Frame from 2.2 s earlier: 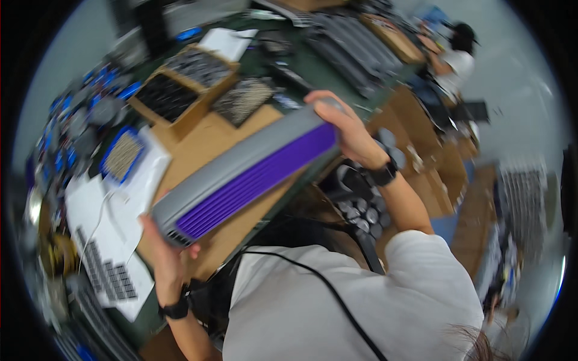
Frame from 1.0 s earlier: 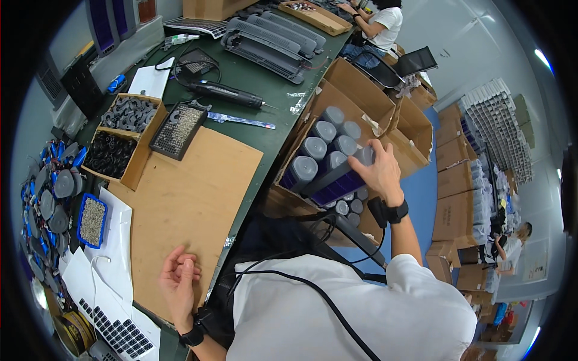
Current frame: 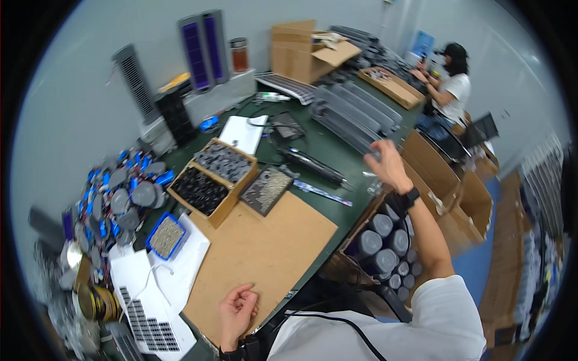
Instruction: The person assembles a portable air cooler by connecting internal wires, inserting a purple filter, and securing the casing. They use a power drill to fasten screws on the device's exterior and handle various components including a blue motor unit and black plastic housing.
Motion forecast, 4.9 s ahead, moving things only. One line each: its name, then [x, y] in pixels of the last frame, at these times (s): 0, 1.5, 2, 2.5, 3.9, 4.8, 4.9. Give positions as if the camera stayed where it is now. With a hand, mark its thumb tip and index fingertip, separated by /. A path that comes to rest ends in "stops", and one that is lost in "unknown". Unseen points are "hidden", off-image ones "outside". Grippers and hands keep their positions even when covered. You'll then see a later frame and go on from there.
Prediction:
gray slotted fan housing half: [348, 131] [232, 281] [235, 284] [243, 307] [231, 309] [240, 306] [237, 307]
black cylindrical fan impeller: hidden outside outside [217, 325] [224, 310] [235, 308] [233, 308]
left hand: [254, 295]/[251, 286] outside outside/[98, 360] [246, 315]/[236, 295] [178, 330]/[177, 341] [213, 326]/[197, 329] [232, 325]/[210, 326]
right hand: [368, 162]/[374, 149] [264, 293]/[259, 294] [292, 259]/[256, 242] [279, 298]/[247, 268] [240, 262]/[240, 269] [234, 230]/[235, 227] [225, 211]/[224, 207]

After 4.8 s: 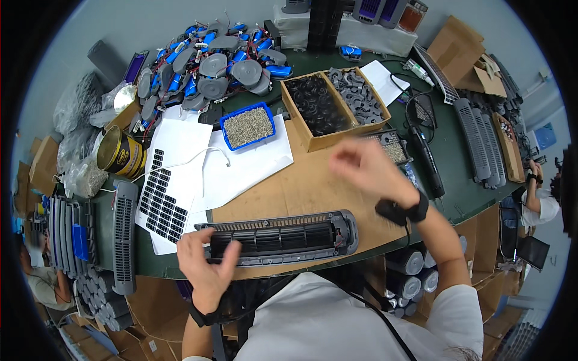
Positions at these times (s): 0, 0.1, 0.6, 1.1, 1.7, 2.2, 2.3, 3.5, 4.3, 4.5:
gray slotted fan housing half: [278, 241] [276, 241] [285, 228] [278, 229] [285, 230] [285, 229] [286, 229] [280, 234] [278, 230] [279, 230]
black cylindrical fan impeller: [273, 240] [273, 240] [287, 227] [275, 224] [279, 226] [277, 228] [279, 227] [283, 231] [272, 225] [272, 225]
small black rubber bushing: hidden hidden [314, 116] [206, 225] [225, 230] [235, 226] [233, 225] hidden hidden hidden
small gray retaining bracket: hidden hidden hidden hidden hidden hidden hidden [258, 155] [227, 230] [230, 229]
left hand: [236, 244]/[217, 238] [257, 256]/[234, 244] [291, 245]/[278, 224] [209, 229]/[206, 215] [228, 238]/[225, 226] [231, 227]/[230, 225] [230, 225]/[228, 226] [225, 226]/[221, 211] [228, 229]/[226, 223] [228, 225]/[226, 218]
right hand: [331, 164]/[333, 162] [334, 140]/[334, 136] [320, 120]/[310, 117] [276, 227]/[271, 213] [287, 235]/[288, 217] [286, 232]/[286, 213] [290, 222]/[288, 206] [278, 157]/[271, 148] [287, 250]/[251, 209] [288, 249]/[252, 209]

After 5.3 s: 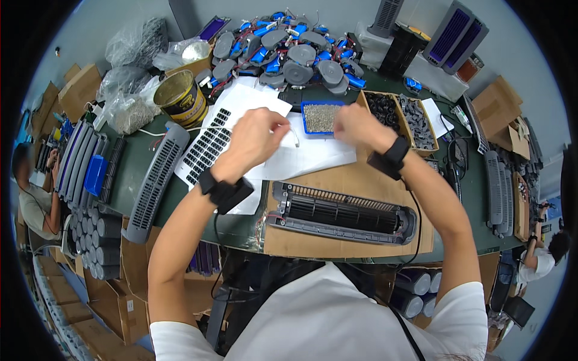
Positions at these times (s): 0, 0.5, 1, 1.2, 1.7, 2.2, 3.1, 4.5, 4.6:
gray slotted fan housing half: [341, 215] [341, 215] [341, 215] [341, 215] [341, 215] [341, 215] [337, 225] [357, 217] [358, 218]
black cylindrical fan impeller: [341, 215] [341, 215] [341, 215] [341, 215] [341, 215] [341, 215] [328, 217] [353, 215] [354, 216]
left hand: [285, 131]/[283, 125] [321, 150]/[319, 145] [320, 150]/[319, 149] [324, 153]/[323, 151] [296, 158]/[295, 158] [292, 177]/[291, 176] [282, 215]/[280, 207] [300, 211]/[298, 178] [302, 211]/[301, 177]
right hand: [343, 129]/[341, 129] [338, 145]/[338, 147] [339, 147]/[340, 148] [340, 148]/[343, 149] [335, 147]/[336, 147] [334, 189]/[330, 187] [289, 200]/[283, 190] [452, 189]/[459, 182] [454, 188]/[460, 181]

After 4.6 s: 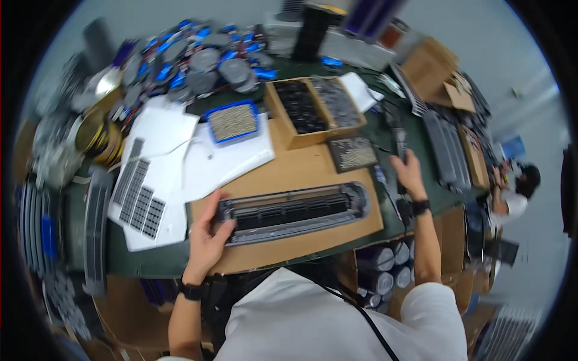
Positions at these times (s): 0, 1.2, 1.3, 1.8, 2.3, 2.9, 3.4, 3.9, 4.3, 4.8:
gray slotted fan housing half: [293, 214] [288, 218] [288, 217] [281, 214] [281, 217] [264, 220] [281, 209] [299, 211] [299, 221] [299, 221]
black cylindrical fan impeller: [289, 213] [270, 223] [269, 223] [275, 213] [271, 215] hidden hidden [300, 212] [291, 222] [291, 222]
black corded electric screwdriver: [400, 146] [250, 159] [250, 158] [289, 163] [292, 173] [272, 201] [268, 224] [388, 140] [391, 165] [389, 168]
left hand: [230, 224]/[221, 190] [243, 227]/[221, 196] [244, 229]/[222, 197] [264, 245]/[219, 193] [268, 246]/[234, 204] [267, 247]/[240, 217] [263, 250]/[241, 219] [259, 237]/[248, 215] [178, 153]/[174, 129] [190, 97]/[199, 80]
right hand: [392, 156]/[398, 147] [258, 163]/[207, 164] [250, 169]/[205, 171] [348, 171]/[238, 143] [356, 182]/[246, 163] [241, 210]/[220, 203] [215, 238]/[217, 226] [450, 141]/[385, 97] [389, 176]/[398, 159] [388, 185]/[395, 168]

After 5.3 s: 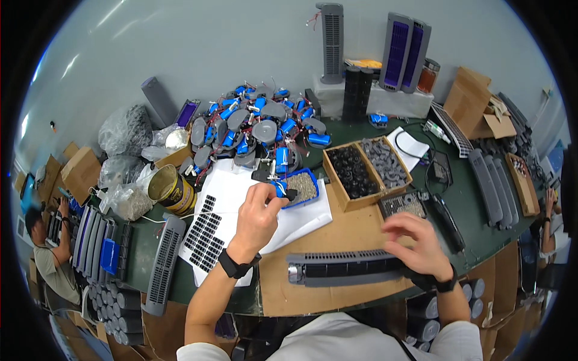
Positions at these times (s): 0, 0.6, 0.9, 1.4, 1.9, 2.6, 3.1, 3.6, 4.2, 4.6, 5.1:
gray slotted fan housing half: [348, 268] [348, 268] [348, 268] [348, 268] [348, 268] [348, 268] [348, 268] [348, 268] [324, 280] [325, 284] [330, 282]
black cylindrical fan impeller: [348, 269] [348, 269] [348, 269] [348, 269] [348, 269] hidden hidden hidden [323, 269] [346, 275] [346, 275]
gray end cap with blue battery: [275, 190] [288, 245] [285, 251] [298, 263] [292, 260] [305, 264] [291, 266] [194, 260] [252, 264] [288, 263] [292, 265]
left hand: [275, 203]/[281, 200] [279, 261]/[285, 266] [287, 278]/[272, 232] [284, 257]/[293, 235] [303, 261]/[294, 239] [305, 272]/[302, 240] [304, 281]/[293, 241] [211, 258]/[185, 251] [264, 269]/[253, 254] [299, 271]/[284, 257] [304, 275]/[292, 245]
right hand: [387, 245]/[386, 228] [299, 251]/[288, 221] [298, 263]/[291, 222] [327, 269]/[323, 261] [318, 299]/[309, 292] [330, 277]/[327, 275] [316, 272]/[311, 244] [244, 293]/[247, 281] [327, 284]/[319, 257] [314, 281]/[322, 259] [300, 256]/[305, 258]

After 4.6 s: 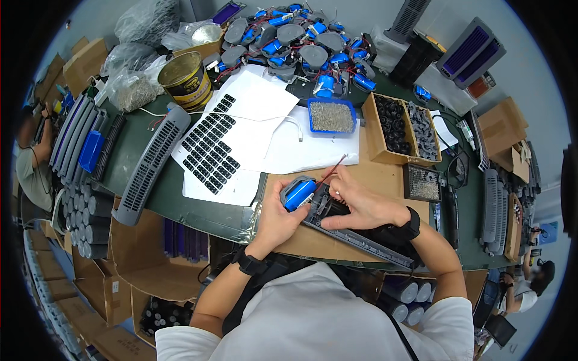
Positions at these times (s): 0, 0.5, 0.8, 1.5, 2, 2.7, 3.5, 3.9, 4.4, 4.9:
gray slotted fan housing half: [359, 227] [371, 227] [368, 230] [366, 236] [365, 237] [460, 247] [508, 267] [506, 267] [504, 243] [373, 189]
black cylindrical fan impeller: [363, 226] [363, 226] [370, 235] hidden hidden [396, 232] hidden hidden hidden hidden
gray end cap with blue battery: [298, 193] [308, 196] [310, 202] [307, 203] [308, 205] [341, 205] [463, 178] [469, 223] [473, 217] [385, 208]
left hand: [308, 205]/[296, 186] [312, 211]/[310, 175] [327, 234]/[318, 177] [324, 240]/[317, 175] [321, 245]/[315, 178] [352, 264]/[363, 157] [440, 208]/[472, 156] [445, 253]/[488, 181] [443, 236]/[495, 196] [361, 223]/[402, 193]
right hand: [326, 222]/[342, 200] [328, 188]/[331, 192] [328, 210]/[326, 208] [328, 221]/[326, 212] [326, 222]/[319, 221] [406, 227]/[407, 224] [483, 189]/[470, 142] [489, 229]/[463, 194] [484, 210]/[478, 167] [447, 211]/[454, 208]

